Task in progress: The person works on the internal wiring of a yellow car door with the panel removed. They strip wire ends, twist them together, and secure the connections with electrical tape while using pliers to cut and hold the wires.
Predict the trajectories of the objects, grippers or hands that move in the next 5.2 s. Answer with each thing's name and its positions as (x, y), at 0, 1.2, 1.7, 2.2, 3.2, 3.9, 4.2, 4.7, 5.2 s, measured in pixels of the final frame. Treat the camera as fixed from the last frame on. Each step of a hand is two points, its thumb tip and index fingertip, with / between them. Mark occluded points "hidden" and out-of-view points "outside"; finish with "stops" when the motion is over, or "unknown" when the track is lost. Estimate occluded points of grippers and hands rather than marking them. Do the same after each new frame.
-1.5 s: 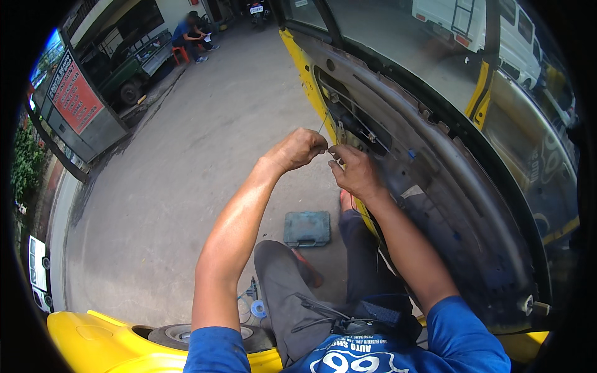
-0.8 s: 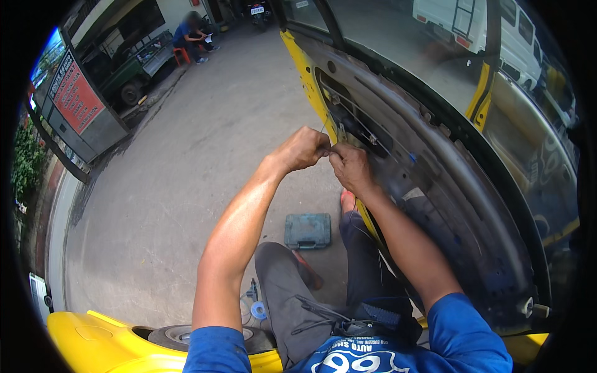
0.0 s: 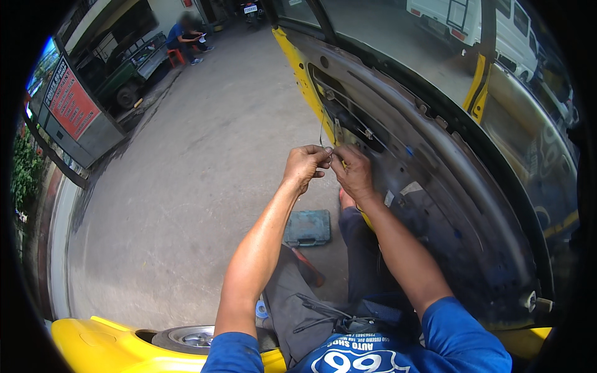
thin dark electrical wire: (326, 150) (293, 187) (310, 181) (316, 183) (310, 174) (312, 190) (312, 185) (317, 171) (330, 165)
dark-handled pliers: hidden hidden hidden (444, 331) (323, 156) (322, 153) (328, 157) (332, 158) (351, 167)
left hand: (329, 148)/(329, 155) (294, 135)/(297, 138) (309, 147)/(311, 140) (313, 148)/(318, 147) (307, 151)/(303, 154) (305, 149)/(303, 150) (307, 153)/(303, 150) (305, 135)/(316, 139) (316, 132)/(322, 138)
right hand: (333, 154)/(335, 153) (416, 358)/(415, 358) (431, 344)/(431, 345) (460, 330)/(443, 341) (320, 165)/(329, 162) (313, 160)/(329, 163) (324, 162)/(330, 162) (331, 154)/(338, 174) (336, 168)/(339, 175)

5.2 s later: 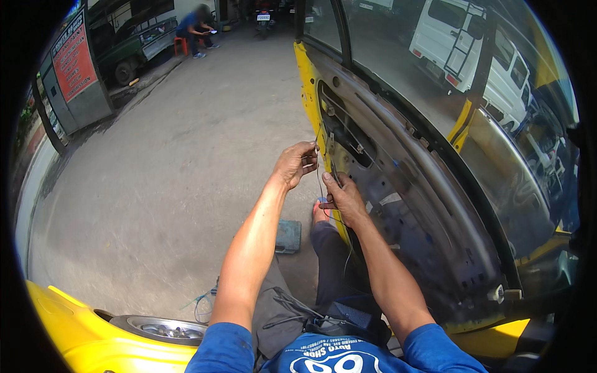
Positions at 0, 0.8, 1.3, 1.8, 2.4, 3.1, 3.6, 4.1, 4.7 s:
thin dark electrical wire: (318, 173) (317, 160) (312, 172) (315, 173) (319, 174) (323, 177) (310, 189) (314, 198) (321, 175)
dark-handled pliers: (337, 177) (323, 176) (333, 157) (326, 139) (329, 140) (330, 141) (330, 147) (332, 152) (330, 153)
left hand: (312, 142)/(316, 148) (314, 151)/(317, 155) (307, 144)/(313, 150) (314, 149)/(318, 156) (317, 146)/(323, 154) (321, 161)/(328, 163) (317, 166)/(321, 169) stops
right hand: (324, 175)/(325, 183) (314, 185)/(314, 188) (328, 165)/(323, 167) (313, 139)/(315, 145) (316, 141)/(318, 146) (318, 141)/(315, 146) (317, 153)/(321, 159) (319, 158)/(321, 163) (323, 156)/(323, 160)

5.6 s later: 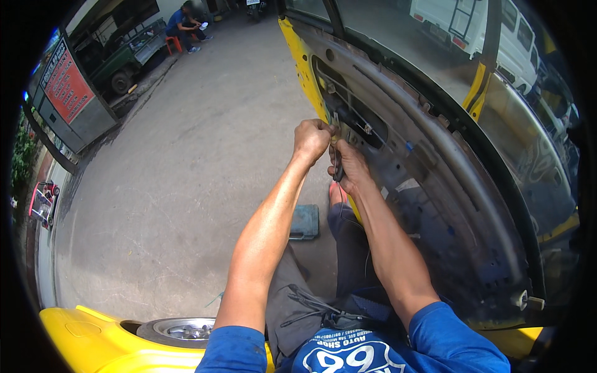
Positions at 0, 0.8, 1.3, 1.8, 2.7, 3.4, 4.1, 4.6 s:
thin dark electrical wire: (338, 177) (333, 166) (323, 168) (321, 171) (320, 184) (323, 172) (327, 155) (326, 156)
dark-handled pliers: (337, 157) (339, 139) (339, 137) (336, 133) stops
left hand: (332, 126)/(327, 133) (323, 137)/(326, 134) (325, 151)/(320, 144) (324, 150)/(323, 145) (322, 147)/(321, 146) (327, 142)/(329, 143) (326, 149)/(323, 150) (326, 149)/(322, 148)
right hand: (332, 144)/(331, 147) (330, 139)/(329, 138) (327, 142)/(326, 141) (327, 141)/(326, 141) (325, 141)/(326, 141) (328, 132)/(330, 139) (329, 133)/(329, 139) (323, 132)/(328, 140)

